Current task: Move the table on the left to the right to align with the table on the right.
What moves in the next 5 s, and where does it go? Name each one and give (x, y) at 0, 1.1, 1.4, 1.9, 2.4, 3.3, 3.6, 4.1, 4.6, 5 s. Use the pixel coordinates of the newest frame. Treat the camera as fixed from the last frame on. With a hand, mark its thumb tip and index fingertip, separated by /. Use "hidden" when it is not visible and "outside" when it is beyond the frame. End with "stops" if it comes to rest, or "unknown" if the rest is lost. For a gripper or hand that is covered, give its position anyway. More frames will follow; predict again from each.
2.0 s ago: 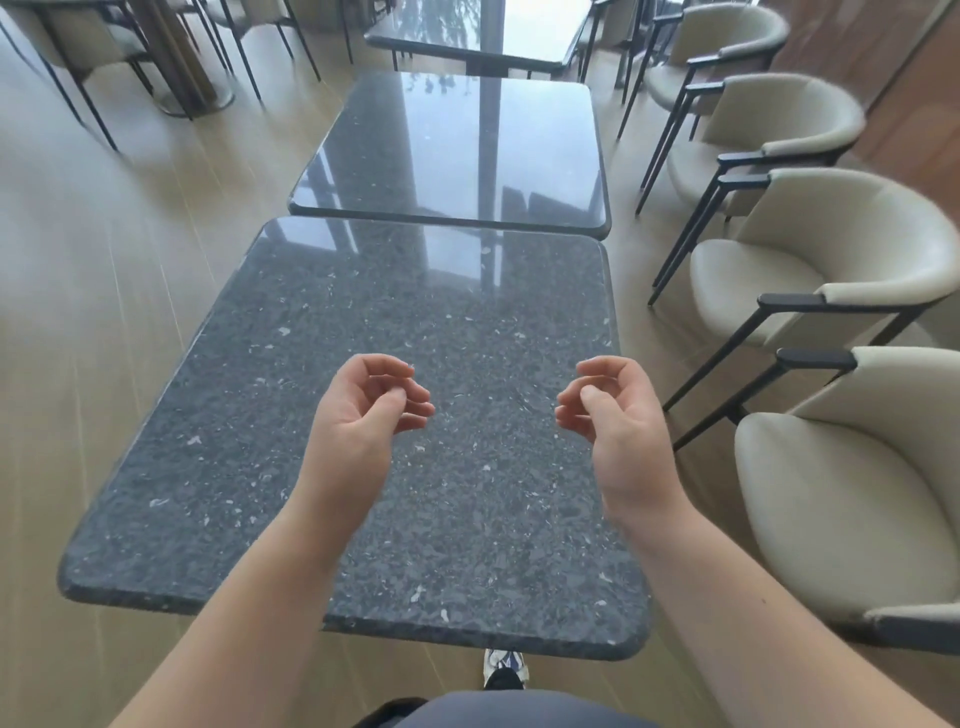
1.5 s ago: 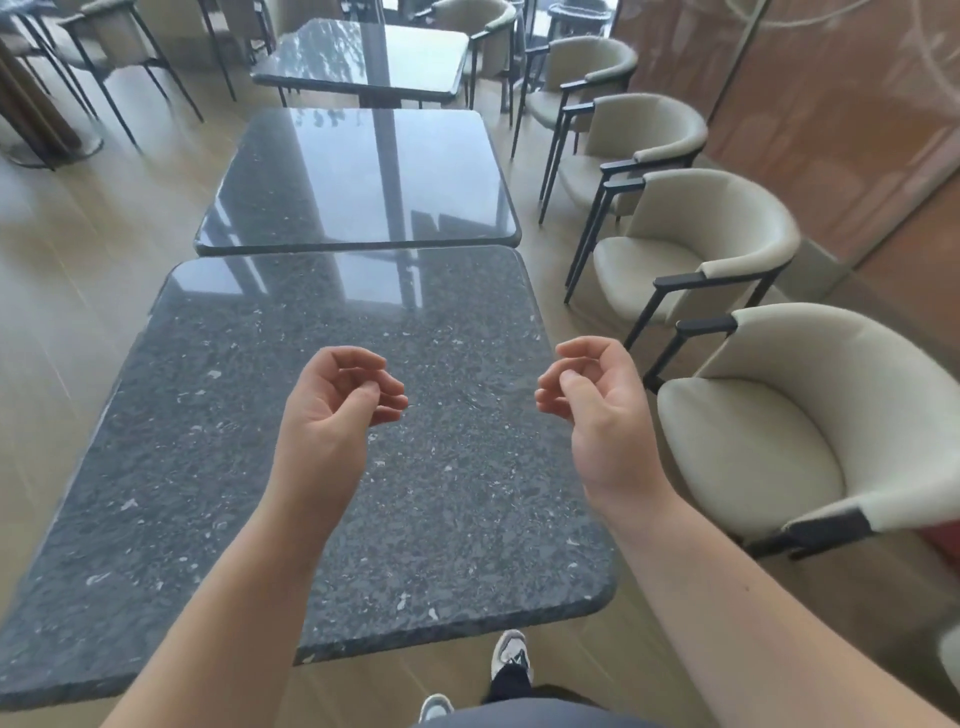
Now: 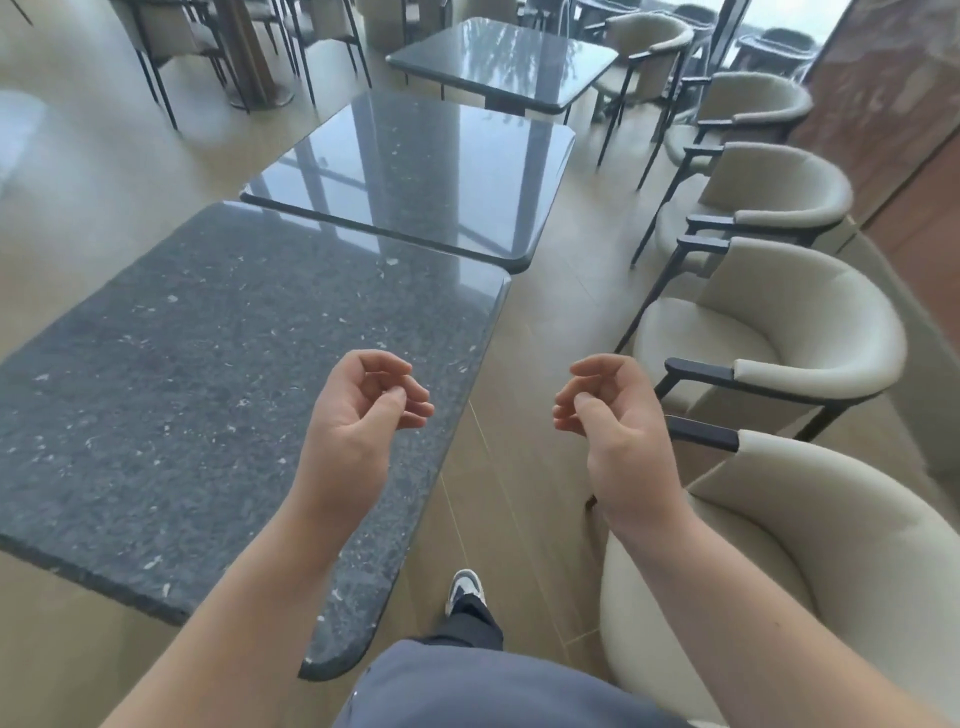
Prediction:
dark speckled square stone table: (247, 378) (247, 378) (247, 378) (247, 378) (278, 371) (273, 369) (278, 366) (282, 361) stops
left hand: (394, 392)/(407, 374) (332, 283)/(332, 271) (409, 290)/(405, 276) (480, 335)/(478, 327) (448, 361)/(450, 365) (435, 385)/(444, 390) (440, 373)/(447, 381) (447, 355)/(453, 357) stops
right hand: (583, 400)/(572, 375) (441, 240)/(425, 231) (464, 237)/(450, 230) (512, 287)/(508, 287) (484, 287)/(484, 303) stops

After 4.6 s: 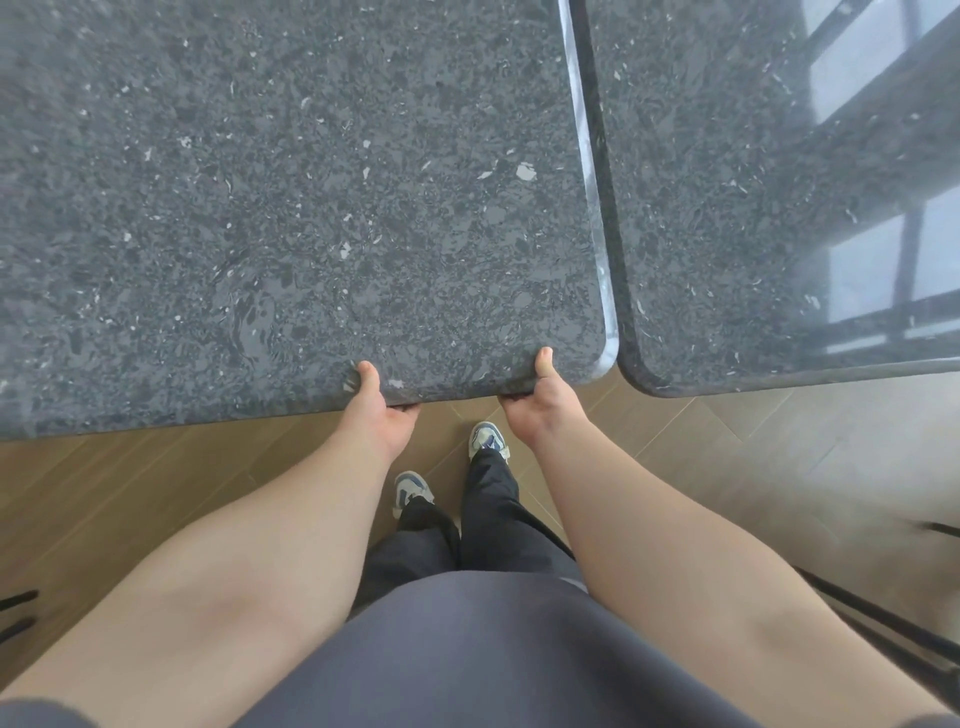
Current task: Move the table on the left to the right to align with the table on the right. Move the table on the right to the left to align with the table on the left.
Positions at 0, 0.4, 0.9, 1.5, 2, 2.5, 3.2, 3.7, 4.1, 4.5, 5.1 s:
left hand: (369, 354)/(398, 366) (371, 357)/(397, 366) (372, 361)/(394, 369) (373, 371)/(393, 379) (373, 374)/(395, 381) (374, 374)/(397, 383) (378, 372)/(399, 373) (238, 265)/(259, 251) (130, 104)/(154, 71) outside (603, 153)/(641, 108)
right hand: (528, 346)/(517, 356) (529, 345)/(518, 357) (529, 349)/(519, 360) (532, 359)/(520, 369) (534, 362)/(523, 373) (536, 362)/(521, 374) (543, 383)/(549, 388) (523, 290)/(521, 262) (614, 113)/(587, 58) outside outside

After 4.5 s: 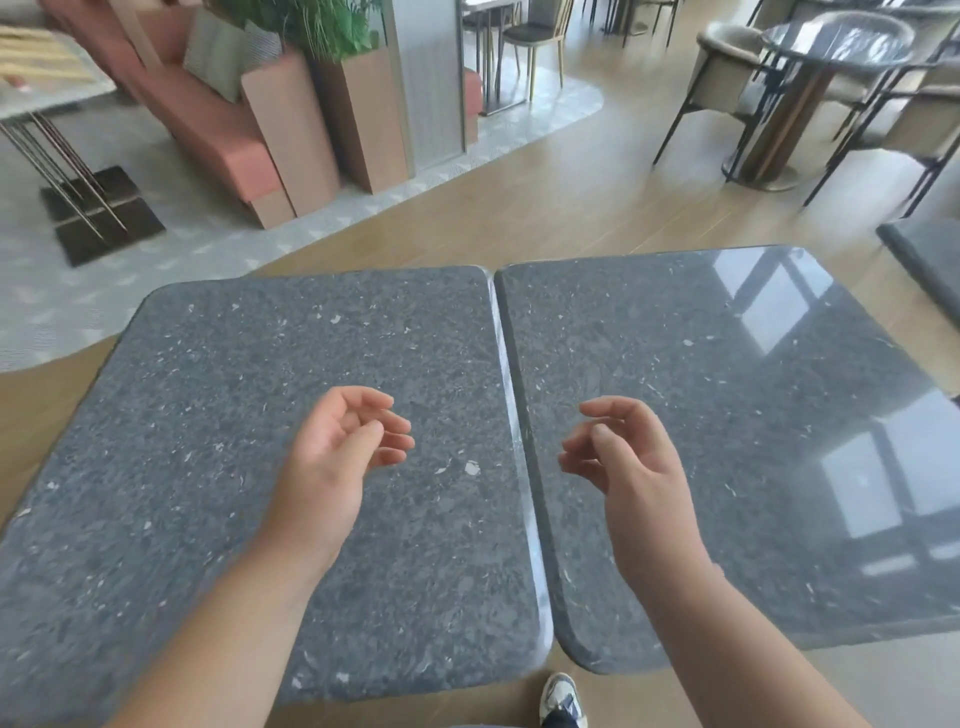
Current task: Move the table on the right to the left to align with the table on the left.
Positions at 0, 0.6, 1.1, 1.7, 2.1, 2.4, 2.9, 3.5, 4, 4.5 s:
left hand: (373, 428)/(389, 409) (462, 516)/(479, 495) (430, 589)/(448, 568) (478, 523)/(500, 501) (751, 379)/(764, 349) (941, 370)/(947, 346) outside outside outside outside
right hand: (595, 434)/(580, 414) (673, 498)/(659, 480) (678, 576)/(662, 555) (748, 514)/(735, 493) outside outside outside outside outside outside

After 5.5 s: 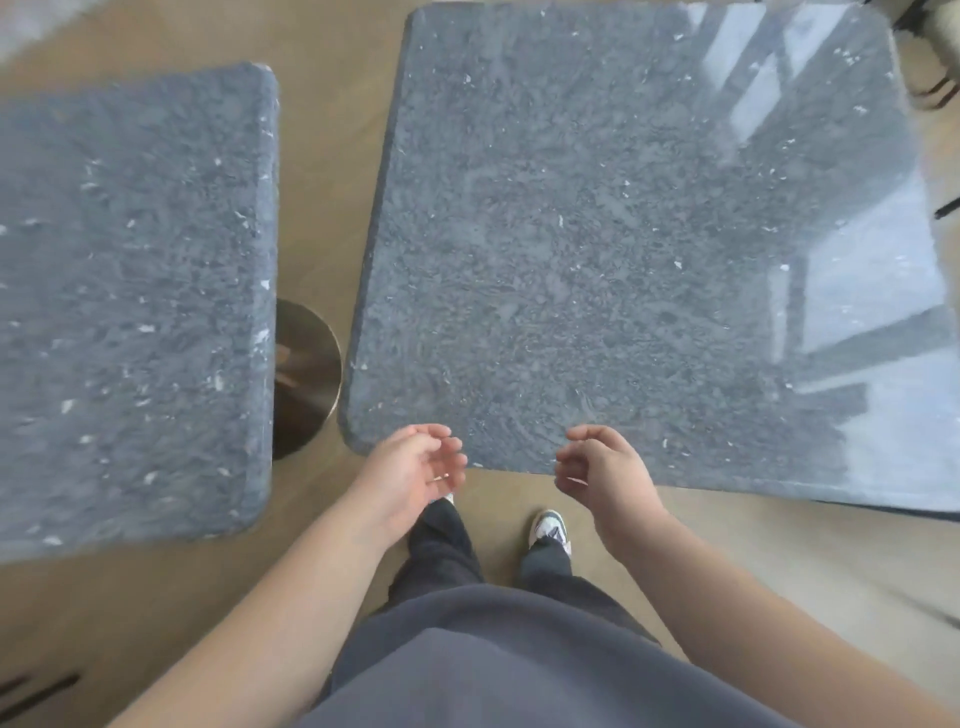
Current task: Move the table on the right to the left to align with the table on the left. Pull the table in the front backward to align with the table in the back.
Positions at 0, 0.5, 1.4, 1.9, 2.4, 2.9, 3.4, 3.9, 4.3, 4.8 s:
gray square stone pedestal table: (645, 233) (645, 233) (617, 250) (635, 257) (639, 251) (643, 252) (616, 258) stops
left hand: (435, 450)/(450, 436) (423, 460)/(429, 462) (393, 418)/(405, 426) (418, 450)/(427, 456) (443, 479)/(448, 485) (454, 495)/(454, 490) (468, 472)/(488, 464) (742, 510)/(770, 499) outside outside
right hand: (576, 455)/(565, 438) (535, 470)/(530, 485) (545, 428)/(534, 437) (570, 447)/(561, 462) (602, 467)/(588, 477) (598, 490)/(588, 491) (668, 530)/(662, 504) outside outside outside

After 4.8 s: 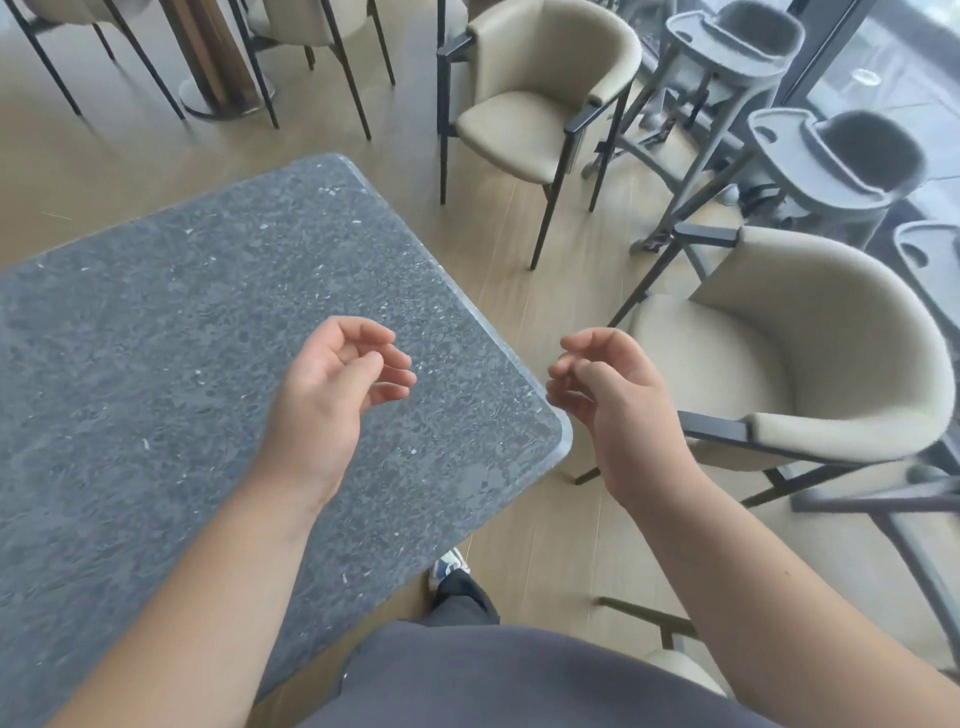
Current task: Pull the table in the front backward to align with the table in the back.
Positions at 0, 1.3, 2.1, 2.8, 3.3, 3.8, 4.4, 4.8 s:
gray square stone pedestal table: (225, 413) (225, 413) (225, 413) (225, 413) (225, 413) (225, 413) (225, 413) (317, 396)
left hand: (374, 359)/(389, 343) (330, 356)/(336, 321) (365, 313)/(351, 277) (366, 317)/(348, 289) (411, 169)/(396, 161) (460, 208)/(440, 194) (463, 279)/(430, 295) (450, 285)/(410, 321)
right hand: (577, 374)/(562, 352) (448, 210)/(434, 200) (349, 162)/(337, 155) (312, 176)/(302, 174) (332, 109)/(328, 101) (369, 142)/(367, 142) (389, 213)/(369, 221) (398, 229)/(357, 228)

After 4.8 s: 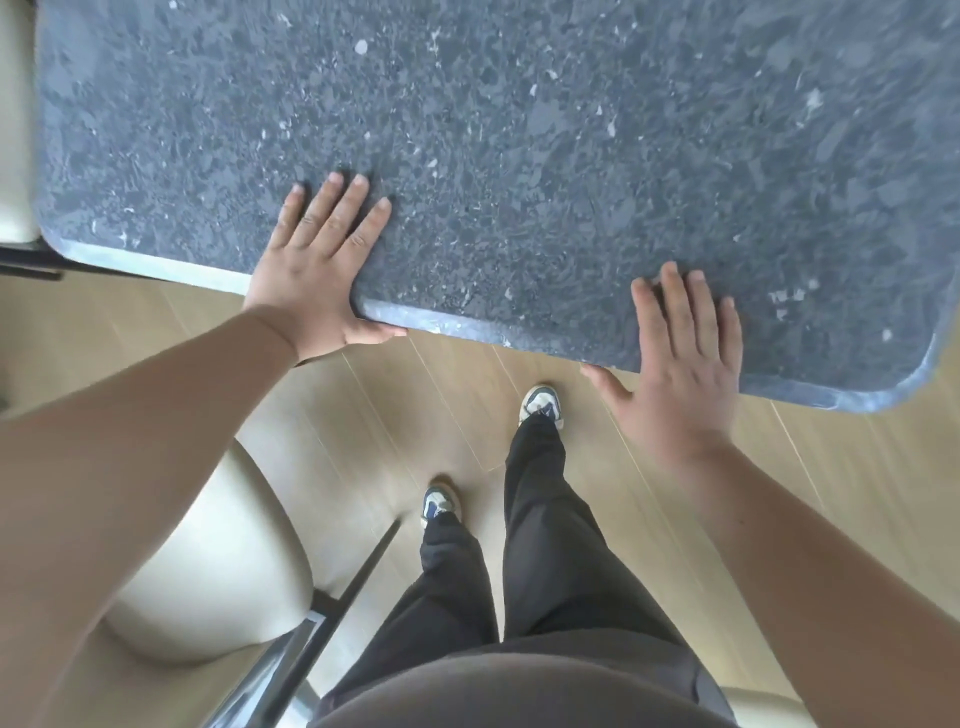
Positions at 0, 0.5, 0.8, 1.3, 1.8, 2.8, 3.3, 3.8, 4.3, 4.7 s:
gray square stone pedestal table: (510, 98) (508, 57) outside outside outside outside outside outside outside outside
left hand: (404, 327)/(378, 195) (403, 326)/(377, 196) (406, 327)/(378, 197) (407, 321)/(373, 206) (454, 308)/(417, 195) (455, 273)/(418, 172) (456, 252)/(418, 149) (474, 225)/(434, 115) (488, 199)/(449, 85) (494, 176)/(455, 61)
right hand: (591, 356)/(651, 281) (578, 350)/(652, 274) (579, 347)/(656, 273) (581, 342)/(655, 275) (640, 311)/(713, 238) (631, 293)/(715, 217) (633, 269)/(717, 191) (655, 232)/(739, 149) (673, 201)/(758, 109) (680, 179)/(767, 80)

